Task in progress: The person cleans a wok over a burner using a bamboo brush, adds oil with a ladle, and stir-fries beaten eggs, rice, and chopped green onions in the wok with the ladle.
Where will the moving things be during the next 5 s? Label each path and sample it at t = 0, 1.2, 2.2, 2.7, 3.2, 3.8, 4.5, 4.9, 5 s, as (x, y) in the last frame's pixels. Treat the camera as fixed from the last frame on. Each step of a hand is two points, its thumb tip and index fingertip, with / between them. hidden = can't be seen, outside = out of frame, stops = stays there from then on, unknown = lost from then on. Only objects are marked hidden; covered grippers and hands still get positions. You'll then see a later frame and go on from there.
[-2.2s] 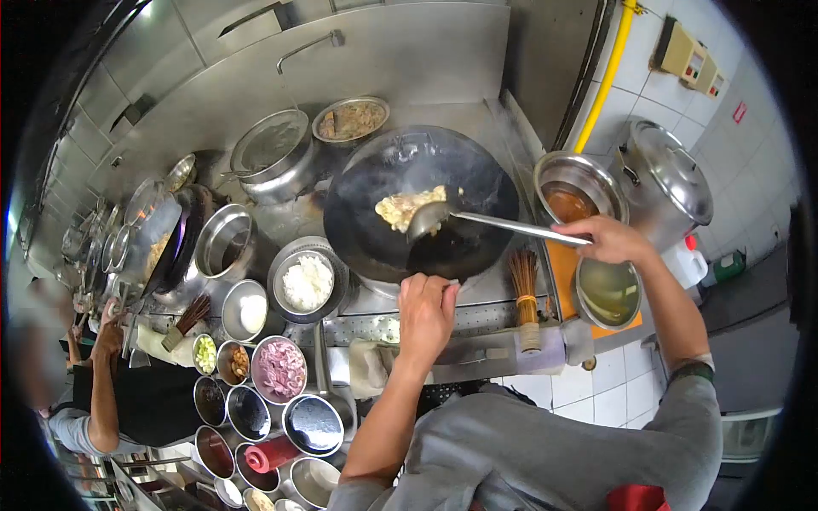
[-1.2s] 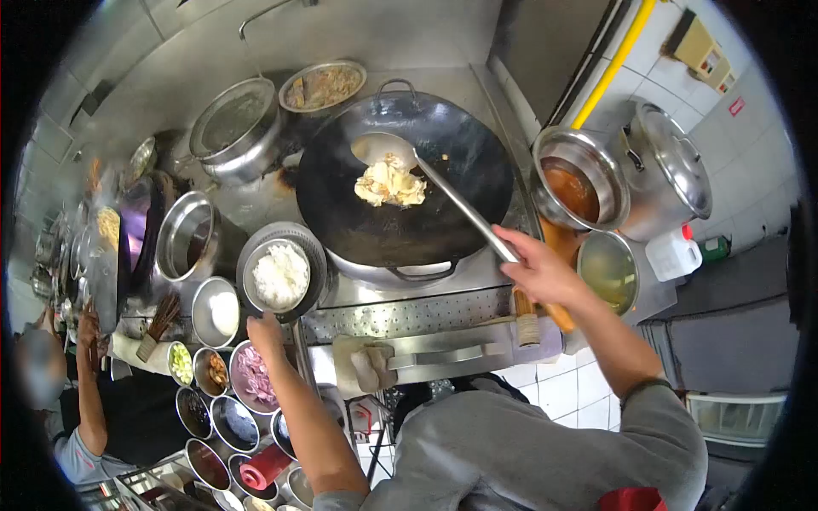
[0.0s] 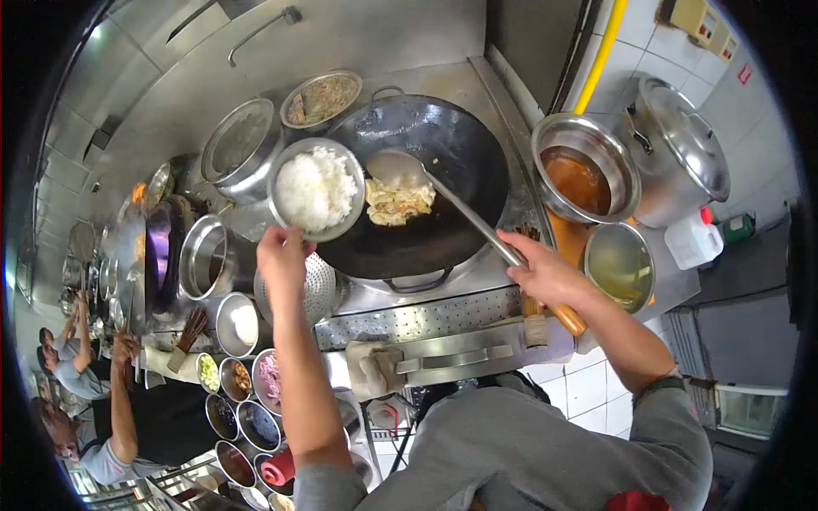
steel ladle with wooden handle: (467, 215) (457, 201) (433, 183) (394, 168) (481, 106) hidden hidden (438, 155) (446, 131)
steel rice bowl: (316, 189) outside outside hidden hidden hidden hidden hidden hidden
steel green onion bowl: hidden outside outside outside (337, 216) outside hidden hidden hidden
left hand: (295, 229)/(295, 241) outside outside outside (342, 262)/(338, 263) (254, 496)/(256, 496) outside (440, 319)/(419, 303) (450, 299)/(434, 293)
right hand: (517, 276)/(507, 238) (506, 203)/(491, 214) (452, 157)/(446, 141) (365, 35)/(390, 64) outside/(506, 14) (429, 48)/(416, 52) (415, 63)/(410, 59) (417, 39)/(441, 62) (431, 9)/(456, 31)

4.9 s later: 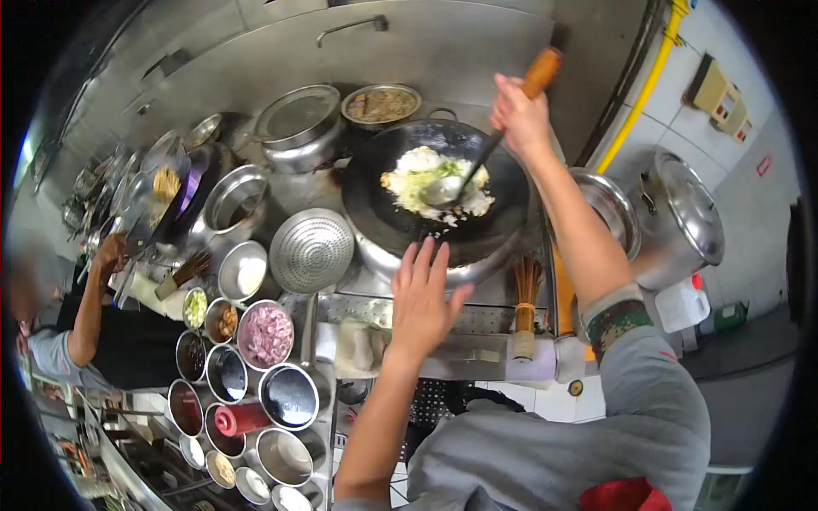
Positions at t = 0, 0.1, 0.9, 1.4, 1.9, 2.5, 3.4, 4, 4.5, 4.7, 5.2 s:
black wok: (436, 189) (435, 192) (434, 218) (432, 193) (438, 200) (430, 201) (436, 200) (430, 210) (443, 185) (442, 207) (435, 206)
steel ladle with wooden handle: (486, 153) (495, 140) (492, 146) (475, 137) (485, 140) (499, 146) (489, 146) (495, 164) (483, 132) (501, 143) (481, 146)
left hand: (452, 289)/(439, 270) (463, 279)/(451, 269) (446, 318)/(438, 315) (438, 268)/(429, 252) (447, 314)/(439, 309) (441, 298)/(432, 293) (445, 315)/(435, 314) (436, 313)/(431, 309) (439, 269)/(435, 259) (454, 285)/(447, 276) (451, 290)/(442, 285)
right hand: (495, 67)/(506, 87) (509, 50)/(521, 70) (511, 46)/(533, 70) (491, 51)/(507, 74) (500, 43)/(510, 59) (523, 32)/(544, 63) (507, 47)/(520, 67) (529, 42)/(547, 70) (501, 61)/(515, 85) (507, 38)/(522, 53) (480, 50)/(494, 70)

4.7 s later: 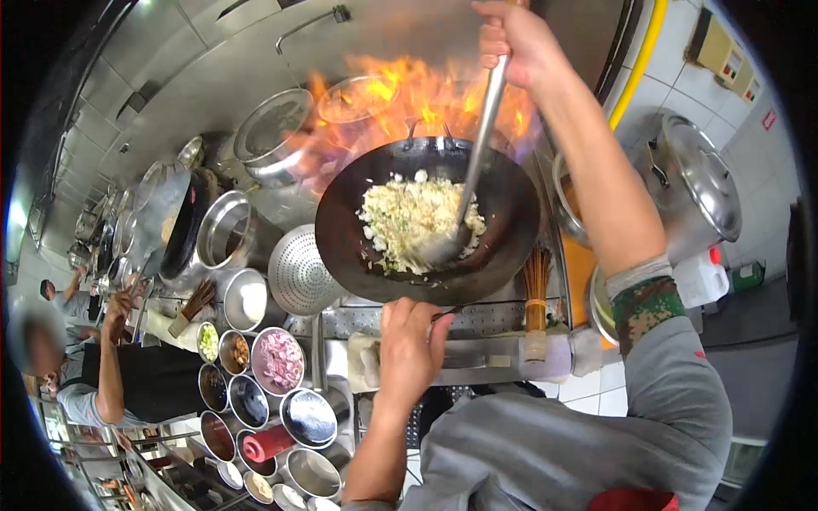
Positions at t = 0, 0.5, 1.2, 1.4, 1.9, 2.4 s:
black wok: (427, 221) (415, 225) (421, 189) (421, 202) (413, 249) (409, 200)
steel ladle with wooden handle: (483, 141) (456, 155) (464, 116) (456, 129) (476, 143) (474, 117)
left hand: (447, 311)/(438, 304) (444, 316)/(434, 312) (429, 294)/(415, 272) (435, 306)/(425, 299) (441, 346)/(435, 343) (434, 302)/(425, 300)
right hand: (472, 12)/(493, 27) (436, 36)/(457, 58) (481, 24)/(502, 54) (469, 28)/(493, 50) (477, 12)/(501, 41) outside/(505, 31)

